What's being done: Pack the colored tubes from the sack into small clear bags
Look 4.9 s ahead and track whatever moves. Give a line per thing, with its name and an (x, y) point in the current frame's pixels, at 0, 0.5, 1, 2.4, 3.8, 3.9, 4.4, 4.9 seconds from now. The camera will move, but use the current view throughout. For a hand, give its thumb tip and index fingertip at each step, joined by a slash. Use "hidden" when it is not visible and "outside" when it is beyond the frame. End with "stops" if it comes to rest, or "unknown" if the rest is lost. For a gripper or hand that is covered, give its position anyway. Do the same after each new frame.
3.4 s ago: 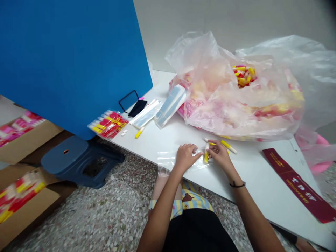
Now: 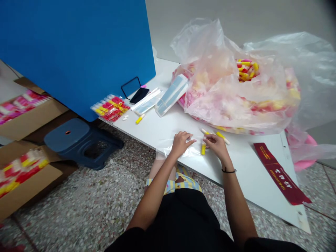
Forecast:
small clear plastic bag: (180, 148) (180, 148) (179, 148) (192, 186) (193, 185) (193, 184) (191, 189) (183, 202)
yellow tube with white cap: (203, 147) (203, 149) (202, 149) (205, 169) (208, 172) (208, 175) (201, 175) (199, 173)
left hand: (196, 140)/(194, 136) (196, 140)/(193, 136) (195, 139)/(193, 136) (199, 178)/(203, 168) (200, 184)/(206, 169) (203, 187)/(206, 165) (207, 205)/(211, 168) (199, 178)/(210, 170)
right hand: (202, 139)/(202, 137) (202, 139)/(203, 139) (202, 138)/(202, 139) (205, 173)/(208, 168) (208, 174)/(214, 170) (208, 177)/(213, 173) (205, 180)/(207, 174) (202, 177)/(201, 168)

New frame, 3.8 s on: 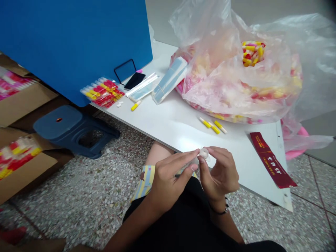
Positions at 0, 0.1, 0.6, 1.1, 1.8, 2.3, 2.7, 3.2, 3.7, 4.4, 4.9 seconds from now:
small clear plastic bag: (188, 167) (188, 166) (186, 171) (177, 184) (174, 184) (176, 186) (174, 186) (177, 183) (188, 153) (181, 144) (180, 142)
yellow tube with white cap: (204, 154) (203, 157) (197, 158) (195, 156) (188, 155) (183, 159) (180, 173) (186, 172) (197, 146) (206, 146) (204, 145)
left hand: (195, 166)/(202, 152) (198, 169)/(201, 148) (201, 185)/(206, 152) (194, 160)/(205, 154) (191, 158)/(198, 151) (187, 151)/(194, 155) (190, 150)/(195, 159) (190, 153)/(189, 163) (211, 137)/(203, 144) (209, 156)/(208, 134) (210, 157)/(210, 133)
right hand: (203, 157)/(210, 151) (203, 160)/(209, 154) (200, 163)/(202, 155) (197, 160)/(196, 151) (193, 161)/(187, 150) (188, 160)/(183, 154) (190, 160)/(186, 152) (194, 158)/(193, 160) (205, 142)/(204, 139) (208, 138)/(210, 137) (204, 140)/(207, 137)

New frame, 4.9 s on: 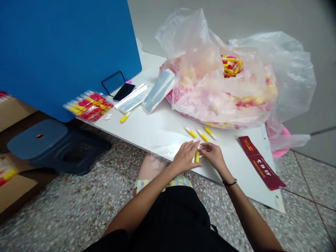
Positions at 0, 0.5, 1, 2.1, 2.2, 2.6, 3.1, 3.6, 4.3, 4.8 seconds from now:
small clear plastic bag: (173, 153) (172, 153) (170, 154) (174, 157) (172, 160) (171, 155) (170, 151) (170, 148) (167, 148) (170, 152)
yellow tube with white cap: (197, 155) (196, 155) (193, 156) (193, 157) (194, 157) (192, 158) hidden hidden hidden (184, 156)
yellow tube with white cap: (203, 136) (203, 136) (203, 136) (203, 136) (203, 136) (203, 136) (203, 136) (203, 136) (203, 136) (204, 148)
left hand: (204, 166)/(202, 142) (202, 163)/(201, 141) (192, 147)/(199, 143) (195, 142)/(196, 144) (194, 144)/(196, 143) (195, 159)/(197, 150) (196, 164)/(197, 149) (197, 177)/(197, 148) (193, 174)/(193, 146) (192, 167)/(190, 139)
right hand: (197, 149)/(199, 145) (198, 148)/(199, 150) (197, 149)/(197, 149) (195, 153)/(199, 148) (196, 153)/(198, 148) (196, 152)/(197, 149) (197, 156)/(198, 153) (196, 160)/(195, 159) (200, 148)/(198, 145) (203, 147)/(203, 137)

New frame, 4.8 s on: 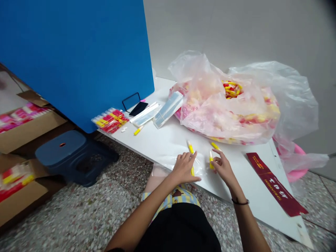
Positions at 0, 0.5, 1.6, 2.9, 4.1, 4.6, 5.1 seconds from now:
yellow tube with white cap: (212, 161) (207, 166) (205, 171) (202, 170) (201, 170) stops
right hand: (211, 160)/(210, 151) (213, 166)/(209, 165) (207, 167)/(205, 158) (205, 161)/(204, 161) (200, 156)/(203, 161) stops

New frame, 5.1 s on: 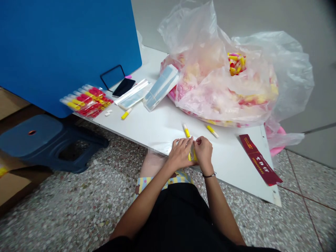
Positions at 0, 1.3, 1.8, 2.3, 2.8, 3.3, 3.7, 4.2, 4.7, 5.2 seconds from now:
small clear plastic bag: (171, 150) (171, 149) (171, 150) (170, 153) (169, 150) (163, 148) (163, 154) (167, 144) (164, 144) (159, 147)
yellow tube with white cap: (189, 155) (188, 153) (188, 153) hidden hidden hidden hidden (177, 148) (171, 145) hidden
yellow tube with white cap: (195, 154) (193, 152) (192, 153) hidden hidden hidden hidden hidden hidden (177, 147)
left hand: (197, 159)/(195, 138) (196, 161)/(197, 140) (196, 158)/(197, 137) (197, 154)/(197, 140) (200, 161)/(197, 144) (196, 165)/(194, 140) (191, 162)/(192, 139) (192, 164)/(193, 147) (186, 166)/(189, 141) (176, 144)/(181, 136)
right hand: (195, 140)/(196, 143) (196, 142)/(199, 142) (194, 146)/(195, 141) (198, 147)/(198, 145) (200, 150)/(197, 146) (193, 153)/(191, 145) (192, 154)/(191, 147) (192, 152)/(192, 150) (188, 148)/(188, 144) (185, 145)/(187, 144)

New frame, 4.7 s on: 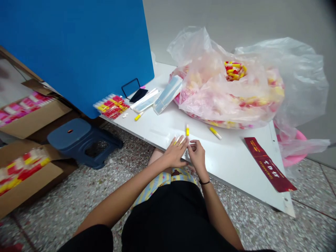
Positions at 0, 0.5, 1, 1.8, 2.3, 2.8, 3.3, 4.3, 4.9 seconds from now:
small clear plastic bag: (168, 141) (163, 143) (162, 144) (164, 148) (165, 146) (177, 142) (176, 144) (175, 149) (176, 153)
yellow tube with white cap: (174, 143) hidden hidden (176, 152) hidden hidden hidden (188, 149) (187, 151)
yellow tube with white cap: hidden (179, 145) (178, 147) (180, 150) (179, 149) (191, 145) (190, 148) stops
yellow tube with white cap: (215, 133) (215, 133) (215, 133) (215, 133) (215, 133) (215, 133) (215, 133) (210, 144) (201, 149)
left hand: (187, 163)/(191, 140) (178, 142)/(184, 135) (180, 138)/(181, 136) (184, 140)/(184, 141) (183, 135)/(184, 138) (197, 151)/(197, 138) (197, 154)/(196, 134) (190, 141)/(193, 135) (192, 138)/(199, 137)
right hand: (189, 146)/(190, 142) (187, 142)/(188, 143) (185, 138)/(187, 136) (185, 140)/(186, 143) (184, 144)/(187, 147) (202, 139)/(203, 139) (215, 135)/(215, 132) (209, 144)/(210, 145) (196, 148)/(199, 151)

